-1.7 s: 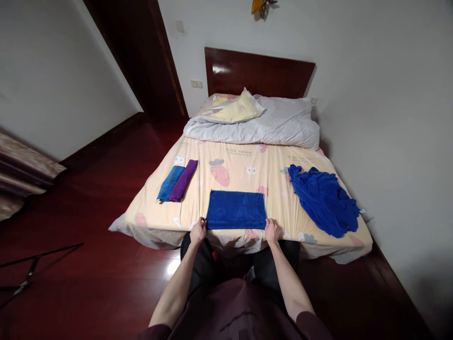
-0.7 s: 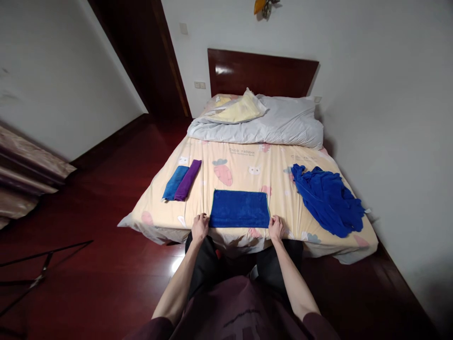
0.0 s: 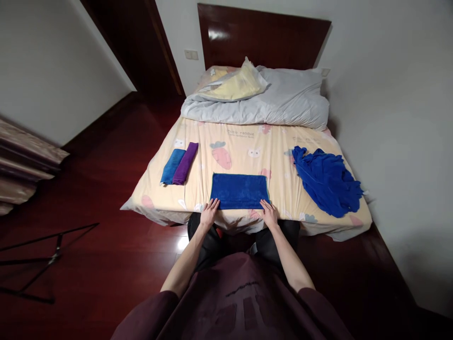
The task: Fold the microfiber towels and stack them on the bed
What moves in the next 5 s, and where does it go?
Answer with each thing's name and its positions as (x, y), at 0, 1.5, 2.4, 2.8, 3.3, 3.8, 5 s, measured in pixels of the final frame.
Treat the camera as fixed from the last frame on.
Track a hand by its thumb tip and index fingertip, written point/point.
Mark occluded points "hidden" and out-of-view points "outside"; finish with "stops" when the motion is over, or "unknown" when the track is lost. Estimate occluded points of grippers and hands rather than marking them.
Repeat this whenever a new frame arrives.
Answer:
left hand: (213, 211)/(220, 200) (208, 206)/(209, 206) (207, 203)/(208, 206) (208, 208)/(207, 200) (222, 215)/(227, 204) (214, 209)/(222, 199) (208, 208)/(210, 207)
right hand: (264, 210)/(258, 202) (269, 208)/(269, 208) (270, 205)/(270, 210) (271, 206)/(272, 201) (256, 213)/(254, 204) (267, 208)/(260, 201) (269, 209)/(269, 211)

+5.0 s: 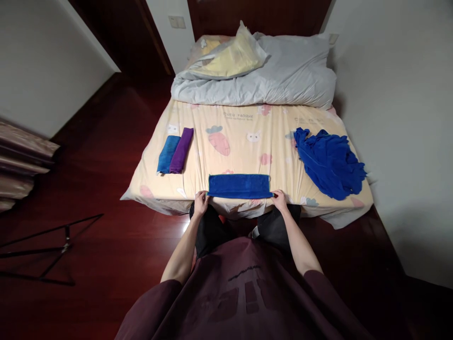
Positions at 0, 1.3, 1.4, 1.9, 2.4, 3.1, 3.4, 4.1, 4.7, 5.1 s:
left hand: (208, 196)/(210, 195) (210, 192)/(208, 188) (213, 193)/(213, 186) (214, 201)/(220, 189) (209, 194)/(213, 187) (209, 185)/(208, 189) (207, 184)/(207, 189) (209, 186)/(208, 190) (212, 196)/(213, 197) (222, 191)/(222, 192)
right hand: (270, 195)/(270, 196) (270, 190)/(271, 189) (267, 191)/(267, 187) (266, 197)/(261, 189) (270, 193)/(265, 186) (269, 186)/(269, 189) (268, 184)/(270, 191) (268, 185)/(269, 189) (270, 181)/(270, 180) (253, 189)/(250, 181)

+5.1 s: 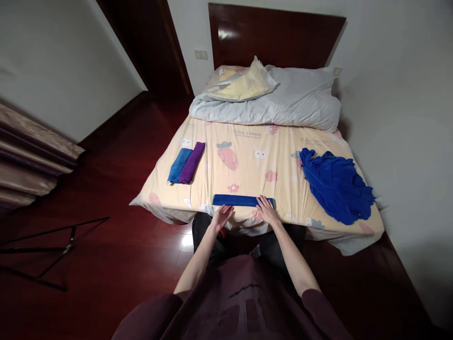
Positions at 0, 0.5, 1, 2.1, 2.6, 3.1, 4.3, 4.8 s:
blue towel with green trim: (243, 200) (240, 200) (243, 199) (173, 166) (175, 166) (172, 165) (186, 168) (186, 168)
left hand: (226, 205)/(226, 206) (226, 199)/(224, 203) (225, 188)/(225, 190) (154, 150)/(157, 145) (161, 156)/(162, 155) (157, 156)/(152, 146) (214, 239)/(216, 241) (217, 238)/(217, 240)
right hand: (257, 205)/(255, 197) (260, 204)/(256, 196) (259, 207)/(256, 202) (170, 180)/(173, 175) (167, 179)/(172, 173) (167, 180)/(171, 170) (318, 214)/(320, 212) (322, 205)/(322, 199)

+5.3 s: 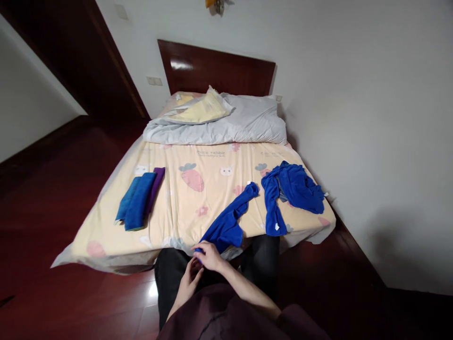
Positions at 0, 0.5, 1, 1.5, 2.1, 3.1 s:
royal blue microfiber towel: (228, 223) (220, 242) (211, 261) (211, 263) (181, 284) (199, 268)
royal blue microfiber towel: (275, 200) (275, 200) (275, 200) (275, 200) (275, 200) (291, 183)
left hand: (201, 269)/(201, 261) (201, 281)/(205, 269) (202, 278)/(197, 281) (195, 282)/(191, 290) (154, 296)/(160, 297) (192, 277)/(192, 279)
right hand: (196, 255)/(190, 252) (190, 293)/(189, 282) (220, 268)/(227, 265) (231, 265)/(242, 263) (252, 224)/(253, 218) (281, 183)/(279, 178)

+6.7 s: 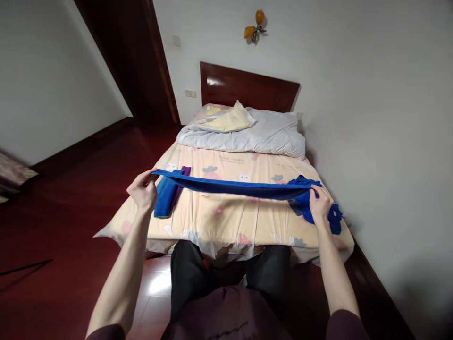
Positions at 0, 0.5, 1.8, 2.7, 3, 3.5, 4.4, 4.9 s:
royal blue microfiber towel: (237, 188) (233, 206) (232, 211) stops
right hand: (313, 190)/(309, 186) (287, 220)/(283, 218) (278, 224)/(275, 221) (222, 215)/(223, 207) (246, 213)/(248, 206) (275, 214)/(277, 208) (212, 202)/(213, 194) (244, 201)/(246, 194)

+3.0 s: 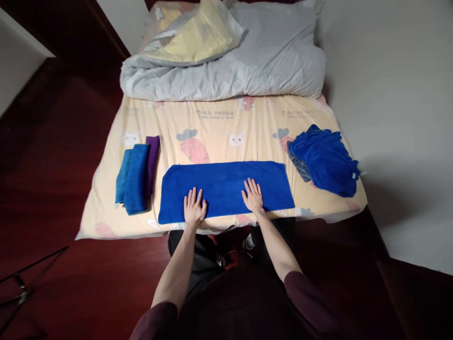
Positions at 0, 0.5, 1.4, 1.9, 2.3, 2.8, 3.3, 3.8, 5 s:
left hand: (205, 201)/(202, 189) (176, 203)/(169, 193) stops
right hand: (243, 191)/(245, 181) (279, 186)/(282, 177) (197, 186)/(196, 174) (240, 175)/(241, 165) (257, 171)/(257, 162) (267, 166)/(263, 161) (276, 158)/(276, 156) (266, 168)/(267, 160) (231, 198)/(232, 186)

